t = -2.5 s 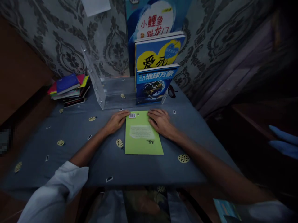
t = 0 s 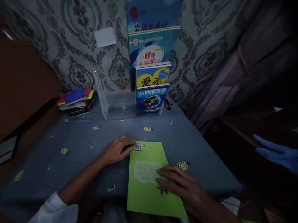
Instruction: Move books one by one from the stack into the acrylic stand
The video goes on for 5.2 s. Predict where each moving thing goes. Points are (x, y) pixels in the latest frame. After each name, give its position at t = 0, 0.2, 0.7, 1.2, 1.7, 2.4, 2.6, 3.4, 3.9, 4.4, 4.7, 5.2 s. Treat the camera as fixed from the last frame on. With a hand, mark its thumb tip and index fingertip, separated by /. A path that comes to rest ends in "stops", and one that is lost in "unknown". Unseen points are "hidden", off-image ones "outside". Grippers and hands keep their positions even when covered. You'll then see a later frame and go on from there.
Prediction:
green paperback with a girl on the cover: (151, 175) (151, 161) (145, 128) (143, 138) stops
left hand: (133, 147)/(138, 143) (130, 141)/(136, 143) (130, 137)/(132, 129) (127, 137)/(129, 131) (131, 130)/(132, 123) (148, 126)/(152, 122) (149, 125)/(153, 121) (152, 135)/(159, 133) (156, 157)/(166, 156) (134, 128)/(140, 125) (127, 125)/(135, 122) (127, 125)/(134, 120)
right hand: (171, 185)/(156, 179) (170, 166)/(162, 157) (157, 134)/(154, 133) (153, 137)/(150, 133) (151, 131)/(147, 128) (153, 131)/(148, 129) (154, 130)/(149, 128) (160, 125)/(156, 120) (158, 126)/(153, 123) (155, 130)/(149, 125) (143, 131)/(138, 126) (125, 154)/(119, 147)

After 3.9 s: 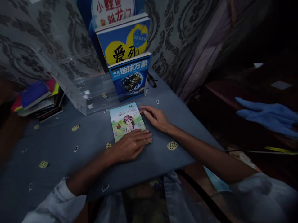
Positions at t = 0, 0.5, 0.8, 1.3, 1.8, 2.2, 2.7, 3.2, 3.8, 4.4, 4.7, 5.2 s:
green paperback with a girl on the cover: (129, 124) (129, 124) (129, 124) (129, 124) (129, 124) (129, 124) (121, 125) stops
left hand: (145, 146)/(156, 142) (119, 118)/(125, 113) (111, 116)/(119, 111) (111, 116)/(118, 109) (111, 117)/(118, 111) (111, 118)/(117, 113) (103, 118)/(108, 113) (104, 117)/(107, 112) (121, 109)/(128, 104) (122, 112)/(131, 107) (129, 129)/(139, 125) (127, 139)/(139, 136)
right hand: (144, 111)/(137, 108) (140, 116)/(134, 112) (129, 119)/(123, 115) (113, 150)/(106, 144) (126, 153)/(116, 139) (139, 133)/(133, 120) (130, 129)/(125, 117) (126, 119)/(122, 111) (127, 118)/(123, 110) (133, 110)/(127, 101) (133, 110)/(126, 104) (130, 113)/(125, 110)

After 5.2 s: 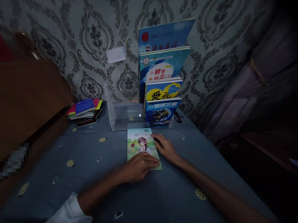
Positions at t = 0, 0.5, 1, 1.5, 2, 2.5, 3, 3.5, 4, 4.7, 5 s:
left hand: (149, 166)/(162, 167) (124, 137)/(130, 133) stops
right hand: (154, 141)/(149, 136) (148, 141)/(143, 137) (127, 155)/(121, 151) (133, 155)/(126, 149) (141, 145)/(136, 140) (147, 139)/(143, 134) stops

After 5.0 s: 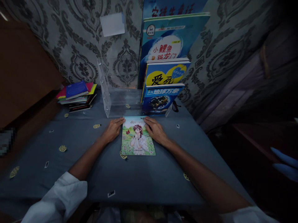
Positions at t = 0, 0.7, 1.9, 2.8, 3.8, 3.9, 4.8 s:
green paperback with a girl on the cover: (137, 135) (137, 135) (137, 135) (137, 135) (137, 135) (138, 136) (147, 124)
left hand: (120, 126)/(127, 121) (118, 133)/(127, 129) (138, 137)/(148, 135) (131, 161)/(146, 158) (125, 134)/(127, 127) (126, 133)/(127, 126) (133, 123)/(134, 116)
right hand: (145, 125)/(141, 120) (145, 125)/(140, 119) (149, 122)/(143, 115) (147, 132)/(140, 126) (148, 139)/(145, 130) (148, 139)/(145, 130) (160, 128)/(155, 124)

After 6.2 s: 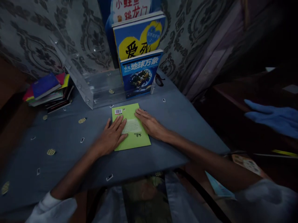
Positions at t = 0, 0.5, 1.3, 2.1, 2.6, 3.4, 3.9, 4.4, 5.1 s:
green paperback with a girl on the cover: (130, 126) (130, 126) (136, 147) (132, 136) (133, 113) (137, 69) (138, 79) (140, 77) (140, 76)
left hand: (126, 134)/(128, 120) (138, 152)/(139, 131) (129, 178)/(133, 153) (111, 149)/(114, 132) (120, 117)/(118, 108) (125, 76)/(120, 65) (125, 83)/(124, 76) (126, 83)/(122, 76) (124, 75)/(118, 69)
right hand: (140, 122)/(132, 114) (145, 147)/(137, 132) (156, 170)/(144, 162) (153, 142)/(146, 134) (146, 114)/(141, 110) (150, 71)/(149, 69) (154, 77)/(153, 67) (154, 72)/(150, 71) (155, 61)/(152, 58)

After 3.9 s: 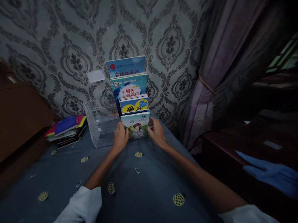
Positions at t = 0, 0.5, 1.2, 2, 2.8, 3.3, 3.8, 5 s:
left hand: (126, 129)/(125, 124) (127, 128)/(124, 123) (126, 124)/(122, 119) (125, 122)/(122, 117) (125, 123)/(121, 116) unknown
right hand: (148, 126)/(147, 119) (148, 123)/(145, 122) (147, 117)/(145, 114) (148, 114)/(145, 116) (148, 114)/(146, 116) (150, 110)/(151, 104) (149, 109)/(147, 104) (148, 111)/(152, 118)

